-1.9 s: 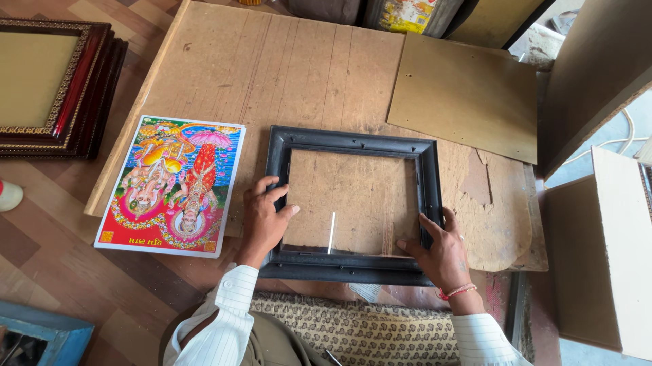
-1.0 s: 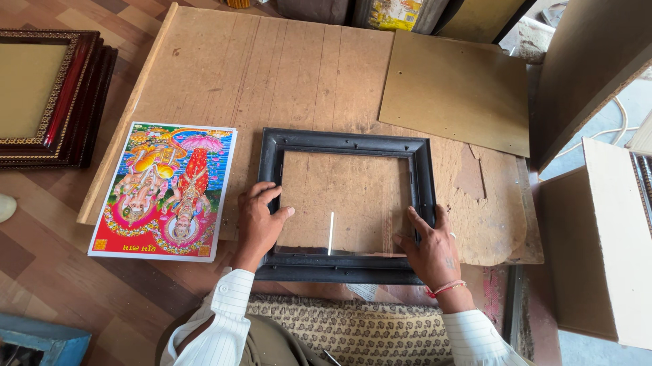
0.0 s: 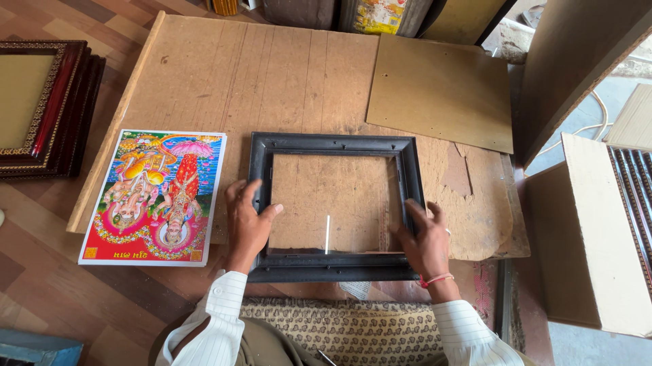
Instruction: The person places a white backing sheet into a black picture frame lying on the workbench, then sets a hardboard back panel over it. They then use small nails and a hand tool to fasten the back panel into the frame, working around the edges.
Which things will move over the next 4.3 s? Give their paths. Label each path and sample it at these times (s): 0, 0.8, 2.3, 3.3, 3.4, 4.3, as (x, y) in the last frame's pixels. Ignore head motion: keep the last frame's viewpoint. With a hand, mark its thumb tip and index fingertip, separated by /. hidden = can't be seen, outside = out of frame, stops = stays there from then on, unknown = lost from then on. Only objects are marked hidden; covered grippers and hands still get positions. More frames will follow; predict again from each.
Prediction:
left hand: (280, 206)/(254, 179) (272, 210)/(242, 186) (266, 214)/(237, 189) (260, 208)/(232, 183) (253, 204)/(229, 182) (141, 284)/(153, 265)
right hand: (393, 224)/(415, 198) (402, 227)/(425, 215) (399, 231)/(415, 219) (389, 235)/(415, 221) (391, 234)/(416, 222) (417, 221)/(429, 215)

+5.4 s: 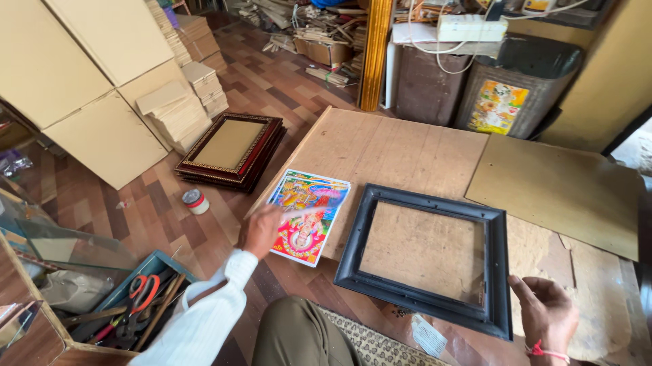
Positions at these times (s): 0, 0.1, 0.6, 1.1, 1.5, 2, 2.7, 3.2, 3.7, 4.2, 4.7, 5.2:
colorful deity print with white back: (304, 211) (315, 191) (563, 214) outside outside (471, 225) (418, 241) stops
left hand: (278, 214)/(281, 215) (288, 191)/(290, 193) (580, 195)/(575, 192) outside outside (427, 187)/(422, 181) (361, 226)/(357, 211) (362, 242)/(367, 225) stops
right hand: (514, 280)/(526, 286) (516, 277)/(524, 290) (547, 292)/(559, 307) outside outside/(649, 310) (548, 286)/(550, 279) (481, 274)/(485, 274) (479, 273)/(486, 272) (487, 275)/(508, 269) (475, 278)/(495, 269) stops

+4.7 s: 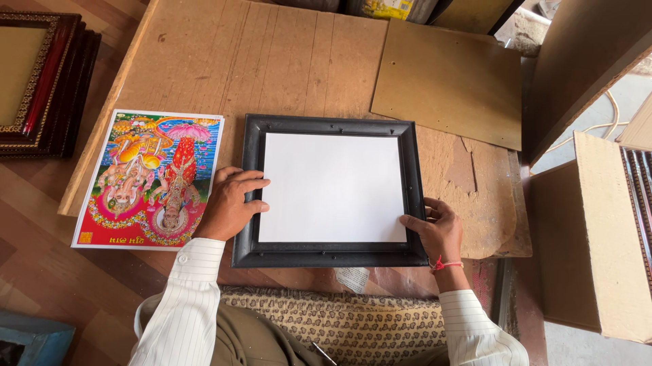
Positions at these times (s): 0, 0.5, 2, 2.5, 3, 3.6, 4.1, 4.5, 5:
left hand: (266, 208)/(267, 184) (265, 209)/(267, 184) (268, 190)/(265, 180) (264, 198)/(260, 185) stops

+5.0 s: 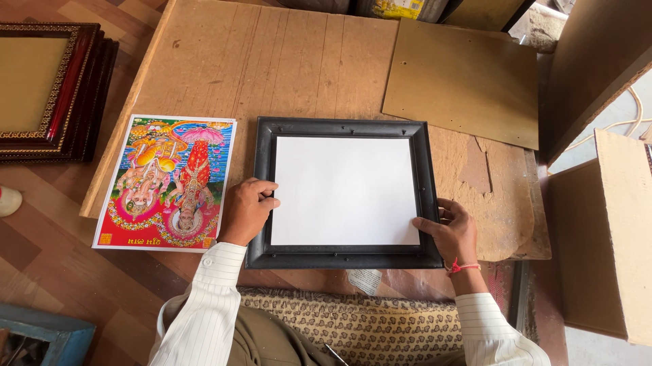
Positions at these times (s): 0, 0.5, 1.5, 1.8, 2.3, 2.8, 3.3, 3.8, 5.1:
brown hardboard back panel: (464, 81) (464, 81) (464, 81) (470, 61) (440, 126) (385, 176) (368, 181) (359, 182) (343, 189)
left hand: (278, 202)/(275, 187) (277, 202)/(275, 187) (250, 159)/(246, 152) (252, 160)/(248, 155) (213, 181)/(216, 176) (231, 192)/(231, 184) (233, 192)/(236, 184) (250, 200)/(238, 184) (258, 204)/(245, 190)
right hand: (416, 221)/(433, 202) (416, 221)/(433, 202) (547, 95)/(538, 119) (553, 70)/(545, 68) (541, 197)/(549, 170) (482, 216)/(481, 190) (479, 222)/(473, 200) (461, 224)/(455, 210) (425, 241)/(442, 226)

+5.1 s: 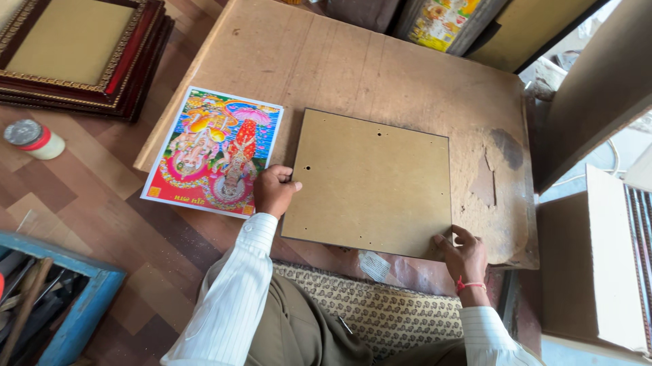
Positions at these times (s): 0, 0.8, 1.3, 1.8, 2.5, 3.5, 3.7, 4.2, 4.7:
picture frame with black back and red-gold front: (369, 184) (369, 184) (369, 184) (368, 183) (423, 173) (450, 343) (453, 347) outside outside
colorful deity print with white back: hidden hidden hidden hidden hidden (428, 314) (433, 315) (405, 345) (399, 338)
brown hardboard back panel: (369, 183) (368, 180) (369, 181) (369, 183) (427, 174) hidden hidden hidden hidden
left hand: (303, 180)/(293, 165) (301, 183)/(293, 169) (302, 182)/(293, 169) (317, 175)/(291, 158) (330, 188)/(308, 165) outside/(316, 340) outside/(314, 333) (303, 354)/(307, 327) (279, 336)/(292, 307)
right hand: (437, 236)/(452, 226) (440, 258)/(445, 242) (440, 255)/(444, 245) (444, 208)/(455, 207) (491, 228)/(506, 212) (584, 352)/(579, 334) (584, 360)/(579, 339) outside outside

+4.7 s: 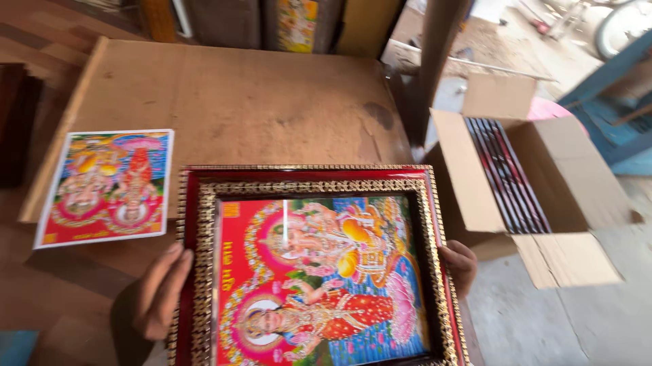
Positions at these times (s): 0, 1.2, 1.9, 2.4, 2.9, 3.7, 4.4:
picture frame with black back and red-gold front: (316, 277) (283, 169) (272, 161) stops
brown hardboard back panel: hidden (282, 169) (272, 161) stops
left hand: (177, 283)/(179, 255) (229, 186)/(198, 183) (249, 184)/(240, 177) (288, 218)/(289, 212) (285, 219)/(285, 212) (270, 214)/(271, 212) (271, 224)/(272, 222)
right hand: (432, 262)/(448, 249) (345, 178)/(356, 176) (303, 251)/(299, 249) (294, 268)/(292, 265) (307, 238)/(303, 243) (297, 231)/(294, 218) (289, 245)/(283, 229)

